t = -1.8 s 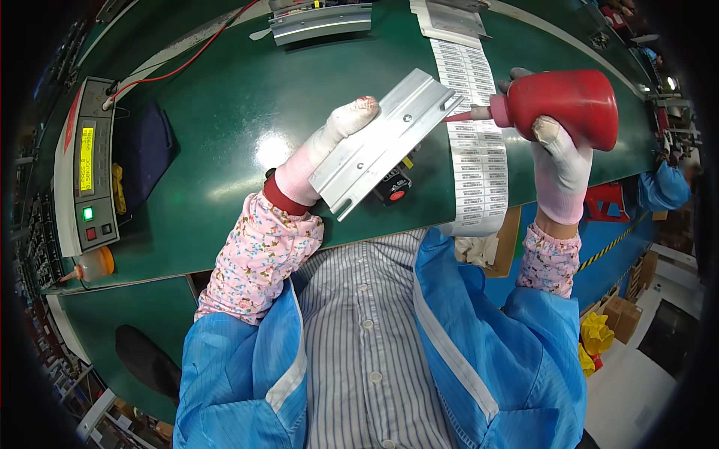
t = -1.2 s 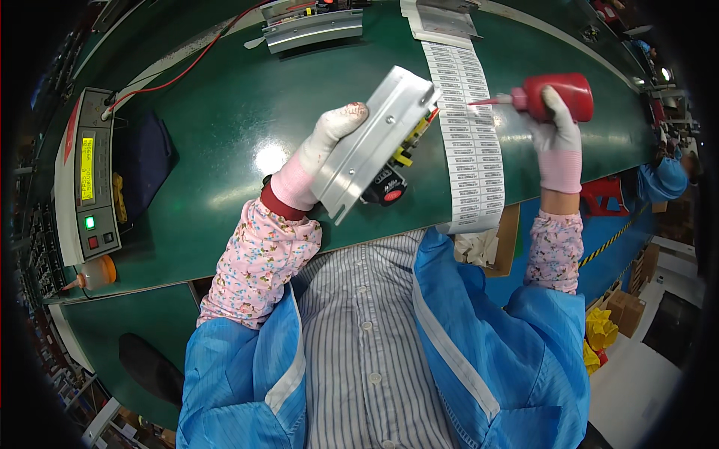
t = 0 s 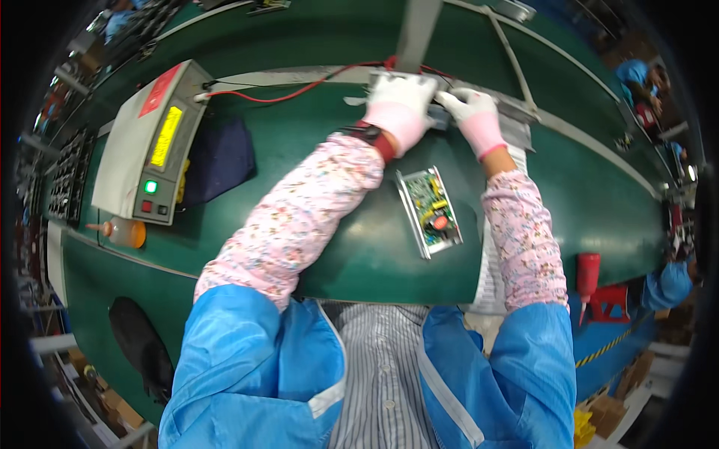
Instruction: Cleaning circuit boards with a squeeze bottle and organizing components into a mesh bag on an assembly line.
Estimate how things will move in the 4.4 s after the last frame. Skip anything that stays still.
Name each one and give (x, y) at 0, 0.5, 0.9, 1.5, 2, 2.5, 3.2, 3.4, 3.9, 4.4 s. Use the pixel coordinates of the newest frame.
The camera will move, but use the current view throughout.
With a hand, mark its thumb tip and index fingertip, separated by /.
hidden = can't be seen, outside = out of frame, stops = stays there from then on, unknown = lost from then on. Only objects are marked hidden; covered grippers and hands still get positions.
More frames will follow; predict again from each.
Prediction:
circuit board in aluminum bracket: (429, 211) (429, 211) (429, 211) (433, 210) (417, 175) (417, 177) (415, 121) (410, 97) (405, 100) (405, 100)
circuit board in aluminum bracket: (410, 95) (404, 91) (316, 55) (288, 53) stops
black test cable with connector: (440, 90) (463, 105) (459, 136) (461, 134) (471, 165) (458, 163) (450, 110) (450, 110) hidden hidden
left hand: (427, 115)/(426, 89) (412, 99)/(409, 81) (328, 49)/(326, 40) (410, 218)/(424, 198) (415, 204)/(416, 193) (419, 202)/(417, 192) (409, 134)/(409, 123) (404, 103)/(403, 91) (195, 156)/(176, 138) (154, 186)/(134, 180)
right hand: (437, 96)/(450, 97) (463, 115)/(465, 114) (458, 140)/(458, 141) (455, 139)/(456, 138) (464, 169)/(467, 177) (449, 170)/(460, 177) (460, 162)/(459, 157) (450, 164)/(449, 154) (456, 166)/(454, 157) (464, 153)/(463, 143)

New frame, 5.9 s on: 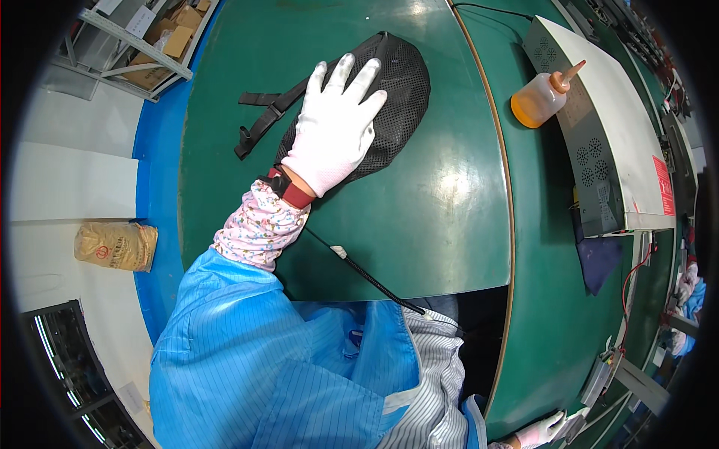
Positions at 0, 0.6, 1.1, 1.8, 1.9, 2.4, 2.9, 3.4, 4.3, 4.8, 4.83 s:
strip of barcode labels: outside outside outside outside outside outside outside outside outside (515, 442) (515, 442)
left hand: (363, 119)/(384, 91) (366, 120)/(391, 97) (372, 118)/(386, 97) (369, 121)/(389, 101) (385, 134)/(402, 112) (511, 404)/(518, 397) (504, 426)/(511, 422) outside (489, 446)/(494, 435) (484, 447)/(496, 444) (484, 447)/(496, 444)

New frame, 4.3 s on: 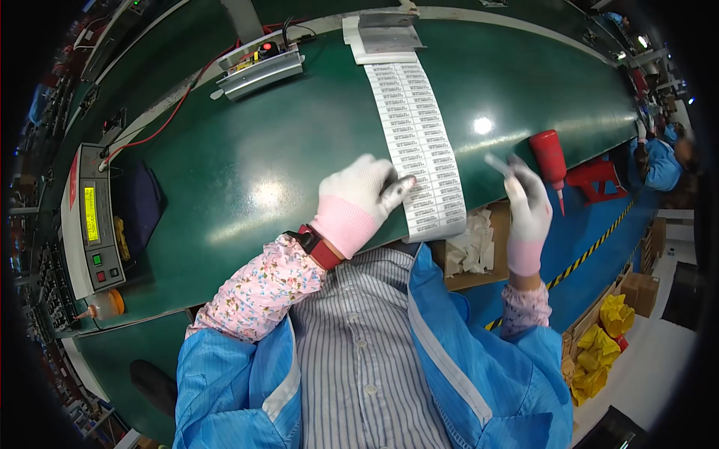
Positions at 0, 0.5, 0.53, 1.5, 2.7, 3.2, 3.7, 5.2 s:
circuit board in aluminum bracket: hidden outside outside outside outside (353, 129) (356, 132) (363, 98)
small barcode label: (498, 165) (493, 61) (492, 56) outside hidden (312, 115) (311, 117) hidden
left hand: (414, 194)/(400, 186) (428, 189)/(426, 165) (427, 190)/(425, 165) (423, 197)/(426, 170) (392, 204)/(387, 183) (282, 122)/(288, 117) (285, 123)/(291, 119) (320, 135)/(309, 114)
right hand: (501, 179)/(503, 165) (392, 66)/(422, 25) (392, 66)/(421, 25) (488, 1)/outside (295, 123)/(266, 80) (326, 99)/(331, 105) (324, 99)/(327, 104) (357, 102)/(359, 75)

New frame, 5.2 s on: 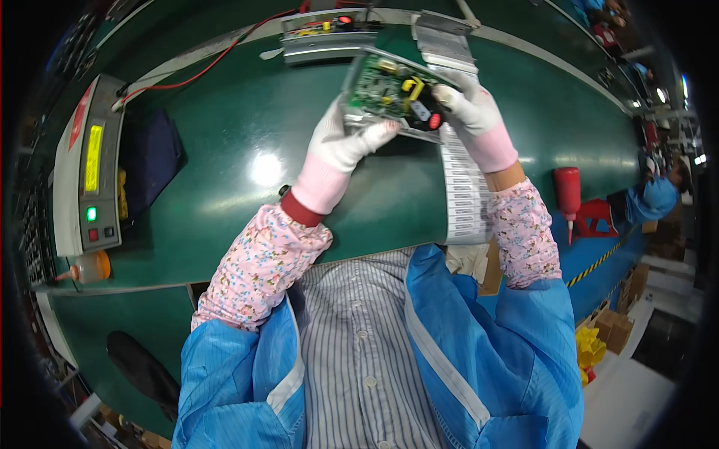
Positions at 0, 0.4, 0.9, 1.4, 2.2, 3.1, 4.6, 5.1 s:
red squeeze bottle: (567, 193) (567, 193) (589, 151) (465, 143) (493, 130) (492, 147) (565, 162) (555, 157)
circuit board in aluminum bracket: (398, 95) (357, 97) (378, 95) (392, 100) (396, 101) (383, 100) (375, 128) (377, 127)
left hand: (383, 123)/(371, 99) (370, 129)/(377, 107) (387, 138)/(377, 102) (387, 145)/(375, 111) (391, 143)/(379, 109) (378, 124)/(376, 100) (383, 184)/(367, 77) (385, 180)/(372, 92)
right hand: (425, 100)/(423, 74) (546, 154)/(575, 135) (577, 152)/(577, 143) (438, 171)/(491, 112) (498, 147)/(520, 102) (477, 159)/(517, 123) (579, 177)/(571, 132) (517, 165)/(561, 132)

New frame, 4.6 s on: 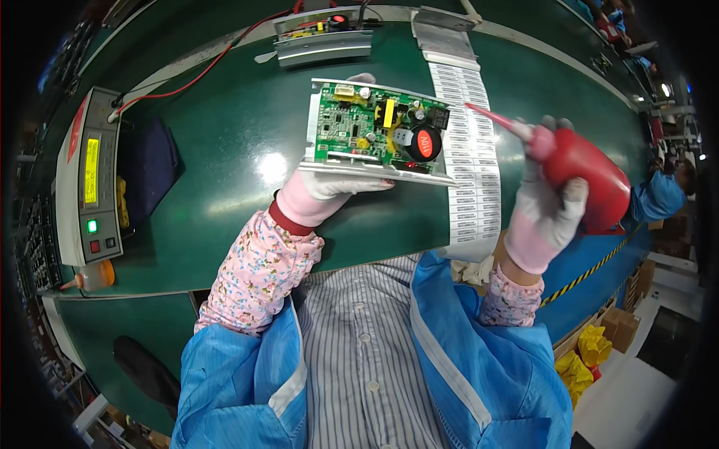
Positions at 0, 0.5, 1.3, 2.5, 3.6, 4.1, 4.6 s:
red squeeze bottle: (575, 174) (564, 169) (572, 149) (545, 130) (570, 189) stops
circuit board in aluminum bracket: (322, 37) (322, 37) (322, 37) (322, 37) (322, 37) (323, 31) (230, 15)
circuit board in aluminum bracket: (379, 130) (383, 129) (370, 144) (383, 176) (363, 159) stops
black test cable with connector: (362, 13) (362, 13) (362, 13) (362, 13) (362, 13) (369, 9) (396, 62)
left hand: (385, 192)/(367, 80) (387, 187)/(374, 94) (331, 103)/(398, 111) (357, 128)/(394, 140) (323, 69)/(297, 36) (348, 43)/(335, 21) (229, 19)/outside
right hand: (588, 187)/(581, 137) (525, 173)/(571, 138) (572, 153)/(564, 127) (527, 139)/(538, 100) (437, 63)/(439, 55) (375, 17)/(389, 14) (390, 70)/(394, 69)

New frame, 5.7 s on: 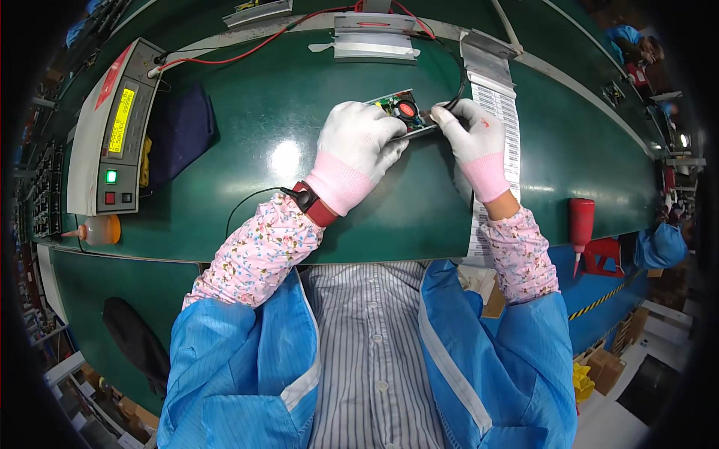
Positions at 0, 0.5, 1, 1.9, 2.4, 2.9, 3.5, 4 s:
circuit board in aluminum bracket: (395, 116) (396, 116) (396, 116) (378, 41) (370, 45) stops
black test cable with connector: (449, 106) (440, 102) (433, 98) hidden hidden hidden hidden hidden
right hand: (442, 113)/(444, 119) (437, 111)/(440, 115) (432, 110)/(440, 115) (433, 107)/(431, 94) (445, 101)/(444, 92) (463, 79)/(465, 69) (473, 64)/(471, 55) (480, 59)/(477, 51)

